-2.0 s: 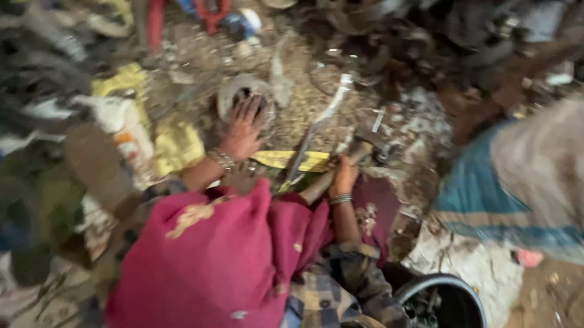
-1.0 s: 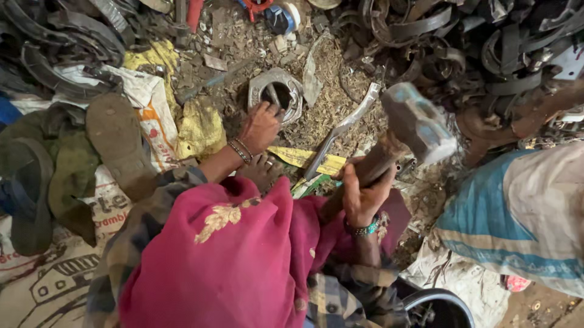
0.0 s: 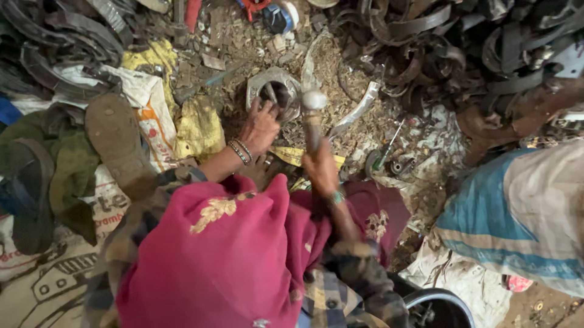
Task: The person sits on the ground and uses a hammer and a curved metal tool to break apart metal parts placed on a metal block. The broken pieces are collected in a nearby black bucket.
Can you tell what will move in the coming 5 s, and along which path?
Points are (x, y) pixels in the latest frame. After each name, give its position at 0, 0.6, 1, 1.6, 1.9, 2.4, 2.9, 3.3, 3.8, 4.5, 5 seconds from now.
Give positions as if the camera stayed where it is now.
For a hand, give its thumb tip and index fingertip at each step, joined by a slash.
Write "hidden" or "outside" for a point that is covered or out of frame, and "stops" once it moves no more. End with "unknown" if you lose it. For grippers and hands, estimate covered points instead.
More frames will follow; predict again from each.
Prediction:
wooden-handled sledge hammer: (313, 126) (350, 123) (347, 127) (330, 128) (415, 135) (369, 127) (306, 139) (365, 133) (309, 151) (323, 138) (402, 160)
left hand: (273, 132)/(273, 128) (272, 129)/(277, 117) (271, 126)/(278, 115) (269, 137)/(269, 134) (271, 133)/(276, 121) (266, 128)/(275, 114) (273, 126)/(276, 117) (272, 127)/(288, 117) (274, 124)/(284, 115) (282, 130)/(287, 123) (277, 124)/(288, 113)
right hand: (310, 154)/(321, 141) (324, 145)/(337, 137) (327, 161)/(341, 148) (319, 165)/(337, 147) (360, 157)/(386, 148) (347, 160)/(358, 150) (302, 169)/(314, 156) (337, 161)/(356, 148) (302, 176)/(315, 164) (313, 165)/(327, 149) (354, 172)/(379, 161)

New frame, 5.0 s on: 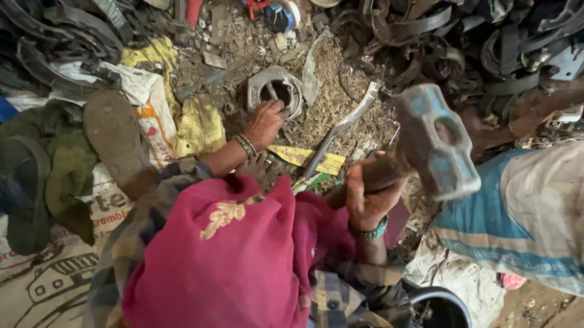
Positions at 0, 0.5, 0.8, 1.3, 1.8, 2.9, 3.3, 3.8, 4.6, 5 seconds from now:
wooden-handled sledge hammer: (403, 159) (335, 138) (366, 145) (338, 136) (379, 167) (370, 154) stops
long curved metal blade: (340, 127) (340, 127) (340, 127) (340, 127) (340, 127) (412, 206) (366, 219) (365, 208) (388, 171) (377, 156)
small curved metal scrap piece: (272, 94) (272, 91) (273, 96) (274, 97) (264, 114) hidden hidden hidden hidden hidden
curved metal brake shoe: hidden hidden hidden hidden hidden hidden hidden hidden (296, 75) (282, 79)
left hand: (277, 121)/(288, 110) (275, 116)/(281, 108) (279, 120)/(286, 109) (270, 121)/(283, 109) (262, 127)/(276, 111) (257, 165)/(261, 146) (278, 175)/(279, 154) (279, 185)/(275, 162) (319, 91)/(307, 81) (289, 102)/(290, 77)
right hand: (354, 171)/(380, 161) (322, 174)/(342, 158) (337, 165)/(355, 153) (325, 162)/(338, 150) (376, 166)/(372, 167) (318, 169)/(320, 161) (300, 178)/(302, 171) (299, 178)/(301, 169) (321, 150)/(338, 147) (319, 147)/(334, 147)

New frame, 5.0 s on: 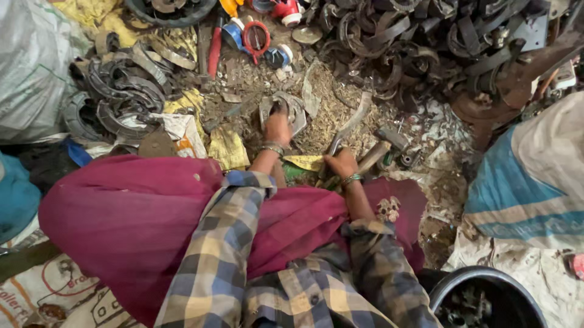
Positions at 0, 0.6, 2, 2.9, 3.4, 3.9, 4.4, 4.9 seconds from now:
long curved metal blade: (349, 125) (350, 128) (418, 85) (295, 111) (387, 83) (432, 110) (362, 62) (289, 91)
curved metal brake shoe: (278, 108) (285, 117) (295, 116) (289, 110) (291, 114) (294, 118) (291, 115) (285, 108)
left hand: (288, 125)/(285, 104) (292, 118)/(288, 111) (286, 120)/(286, 119) (286, 115)/(287, 117) (287, 117)/(287, 120) (286, 115)/(286, 119) (288, 115)/(286, 121) (290, 115)/(291, 118)
right hand: (326, 157)/(341, 155) (323, 155)/(333, 155) (353, 139)/(356, 134) (311, 156)/(320, 154) (332, 133)/(338, 132) (373, 131)/(373, 127) (348, 126)/(352, 126) (319, 145)/(328, 138)

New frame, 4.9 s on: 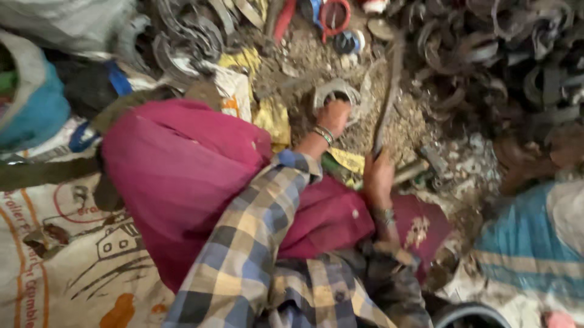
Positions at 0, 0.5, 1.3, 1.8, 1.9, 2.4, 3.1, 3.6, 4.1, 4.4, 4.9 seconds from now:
long curved metal blade: (390, 96) (365, 118) (408, 95) (370, 118) (401, 112) (362, 115) (372, 112) (400, 111) (552, 215) (392, 99) (365, 110)
curved metal brake shoe: (341, 102) (341, 108) stops
right hand: (368, 153)/(380, 149) (361, 157)/(368, 155) (377, 153)/(385, 153) (355, 161)/(365, 161) (371, 159)/(382, 159) (354, 158)/(363, 156) (360, 155)/(369, 154) (367, 152)/(373, 150) (443, 161)/(442, 159) (371, 153)/(380, 151) (358, 154)/(367, 153)

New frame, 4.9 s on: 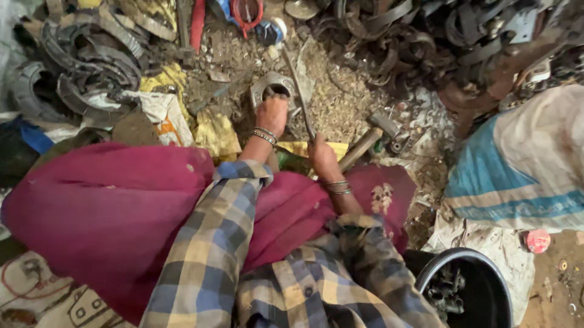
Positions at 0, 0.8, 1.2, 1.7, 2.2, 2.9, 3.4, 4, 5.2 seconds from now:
long curved metal blade: (300, 94) (334, 75) (356, 79) (484, 137) (417, 62) (435, 66) (372, 61) (323, 73) (301, 96)
right hand: (308, 139)/(316, 135) (323, 133)/(332, 132) (321, 126)/(327, 124) (377, 124)/(376, 123) (352, 116)/(355, 115) (357, 116)/(360, 112) (345, 131)/(349, 132) (320, 138)/(330, 132) (309, 147)/(317, 141)

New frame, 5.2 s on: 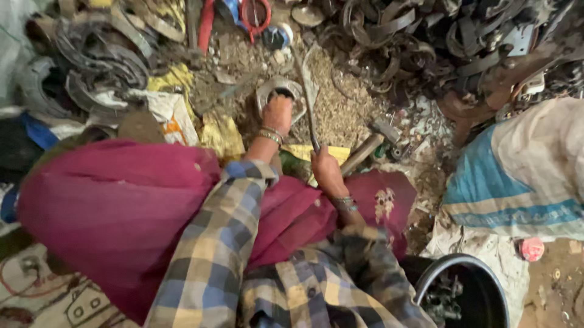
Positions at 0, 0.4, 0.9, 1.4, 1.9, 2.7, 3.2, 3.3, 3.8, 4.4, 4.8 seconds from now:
long curved metal blade: (307, 100) (482, 149) (391, 72) (327, 102) (332, 112) (333, 113) (332, 113) (331, 112) (327, 92) (315, 101) (314, 102)
curved metal brake shoe: (288, 100) (294, 109) (295, 107) (293, 111) (308, 99) (278, 94) (287, 89) (289, 89) (298, 89) (284, 90) (283, 89)
left hand: (286, 106)/(287, 108) (286, 109)/(288, 111) (288, 111)/(289, 112) (288, 114)/(288, 116) (306, 111)/(300, 95) (285, 86)/(278, 89) (282, 83)/(283, 83) (286, 83)/(286, 85) (295, 84)/(293, 84) (293, 88)/(290, 88) (292, 85)/(287, 94)
right hand: (312, 150)/(321, 145) (373, 140)/(376, 130) (352, 134)/(356, 134) (320, 150)/(327, 152) (323, 149)/(324, 157) (323, 149)/(325, 156) (321, 151)/(324, 155) (321, 152)/(324, 156) (321, 148)/(330, 143) (317, 154)/(327, 151) (317, 152)/(325, 149)

